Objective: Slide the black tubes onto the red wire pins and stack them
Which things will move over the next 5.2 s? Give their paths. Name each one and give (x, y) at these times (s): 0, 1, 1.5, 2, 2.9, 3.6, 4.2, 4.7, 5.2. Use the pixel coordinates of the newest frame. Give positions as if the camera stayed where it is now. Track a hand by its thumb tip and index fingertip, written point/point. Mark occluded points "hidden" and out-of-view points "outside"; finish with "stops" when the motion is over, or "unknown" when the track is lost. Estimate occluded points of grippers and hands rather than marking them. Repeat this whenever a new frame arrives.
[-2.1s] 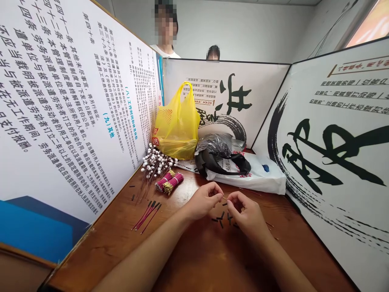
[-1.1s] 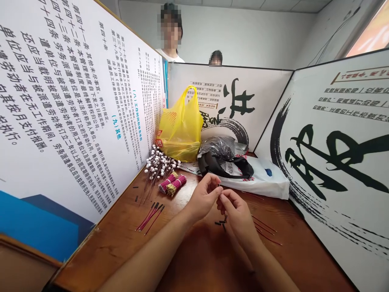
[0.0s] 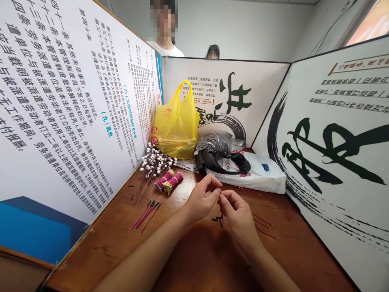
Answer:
left hand: (222, 191)/(220, 189) (217, 187)/(216, 186) (217, 191)/(217, 192) (220, 189)/(216, 190) (212, 185)/(212, 183) (218, 183)/(217, 186) (220, 184)/(219, 181) (221, 185)/(219, 182) (222, 186)/(221, 184)

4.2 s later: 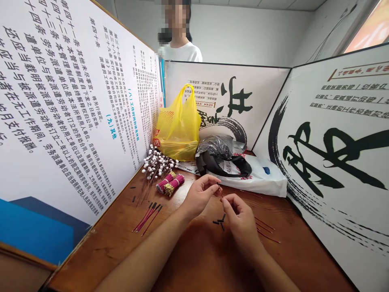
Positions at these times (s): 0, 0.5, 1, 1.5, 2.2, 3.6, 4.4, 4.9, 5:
short black tube: (219, 187) (221, 188) (221, 188) (221, 189) (222, 189) (223, 189) (221, 188) (224, 194) (224, 193)
left hand: (221, 186)/(221, 183) (223, 187)/(221, 185) (224, 188)/(223, 186) (225, 188)/(223, 186) (226, 189)/(224, 187) (224, 190)/(224, 188) (225, 191)/(221, 184) (228, 201)/(223, 197) (229, 206)/(224, 203)

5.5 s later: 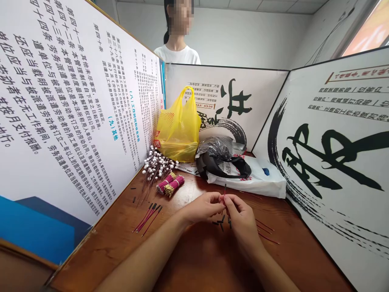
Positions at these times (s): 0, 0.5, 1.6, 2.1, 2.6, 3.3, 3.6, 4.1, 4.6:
red wire pin: (224, 202) (154, 214) hidden hidden hidden hidden hidden hidden hidden
short black tube: (225, 189) (159, 208) hidden hidden hidden hidden hidden hidden hidden
red wire pin: hidden hidden hidden hidden hidden (235, 211) (232, 208) (230, 207) (236, 193)
left hand: (230, 209)/(222, 208) (156, 214)/(153, 217) (224, 227)/(223, 221) (220, 222)/(223, 222) (235, 213)/(234, 216) (214, 198)/(215, 199) (209, 225)/(208, 224) (216, 226)/(215, 229) (217, 192)/(212, 199)
right hand: (225, 197)/(219, 200) (223, 199)/(219, 205) (247, 220)/(248, 221) (262, 264)/(256, 260) (253, 240)/(249, 240) (233, 205)/(233, 208) (233, 206)/(234, 210) (232, 206)/(234, 211) (231, 193)/(233, 196)

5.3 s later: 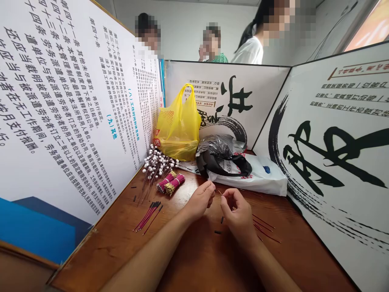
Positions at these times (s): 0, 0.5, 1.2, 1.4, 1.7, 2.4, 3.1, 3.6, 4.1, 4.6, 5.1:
red wire pin: (222, 195) (220, 197) (222, 201) (220, 205) (217, 207) (215, 206) (219, 205) (218, 202) (216, 206) (217, 197) (218, 198)
left hand: (217, 185)/(211, 193) (220, 189)/(216, 198) (223, 193)/(220, 191) (222, 193)/(221, 192) (218, 189)/(215, 188) (216, 190)/(216, 188) (220, 195)/(219, 196) (217, 189)/(214, 185) (217, 188)/(213, 185) (212, 183)/(213, 186) (210, 183)/(213, 187)
right hand: (221, 197)/(222, 199) (219, 197)/(220, 200) (219, 197)/(219, 204) (218, 197)/(218, 202) (215, 200)/(214, 205) (213, 201)/(213, 208) (220, 198)/(218, 206) (219, 197)/(217, 206) (215, 200)/(216, 209) stops

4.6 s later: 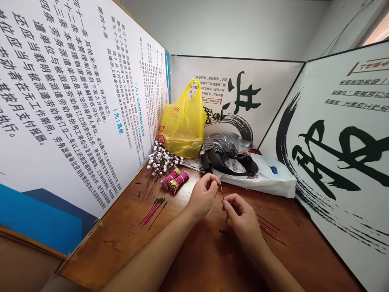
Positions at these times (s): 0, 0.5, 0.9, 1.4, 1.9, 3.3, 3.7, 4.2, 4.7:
left hand: (218, 182)/(219, 185) (216, 182)/(219, 185) (218, 183)/(219, 183) (222, 186)/(221, 187) (225, 187)/(222, 189) (228, 191)/(226, 187) (228, 190)/(226, 188) (227, 191)/(224, 190) (223, 191)/(223, 186)

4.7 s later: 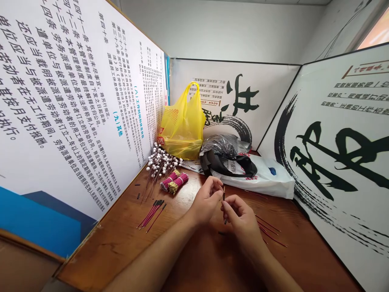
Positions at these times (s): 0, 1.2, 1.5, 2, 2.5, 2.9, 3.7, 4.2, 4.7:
red wire pin: (224, 202) (245, 213) (243, 212) (243, 211) (245, 212) (246, 210) (223, 203) stops
short black tube: (224, 190) hidden hidden hidden (140, 196) stops
short black tube: hidden (229, 207) (229, 207) (229, 207) (229, 207) hidden hidden (223, 192) (225, 188)
left hand: (222, 193)/(222, 187) (225, 198)/(225, 198) (216, 193)/(219, 196) (136, 193)/(135, 196) (221, 212)/(219, 216) (231, 208)/(231, 206) (226, 191)/(221, 188) (226, 189)/(222, 187) (229, 191)/(224, 187)
right hand: (222, 201)/(222, 208) (247, 216)/(251, 222) (241, 214)/(248, 221) (241, 214)/(247, 220) (247, 212)/(249, 217) (247, 210)/(248, 215) (221, 207)/(222, 211) (222, 207)/(223, 212) (224, 203)/(221, 208)

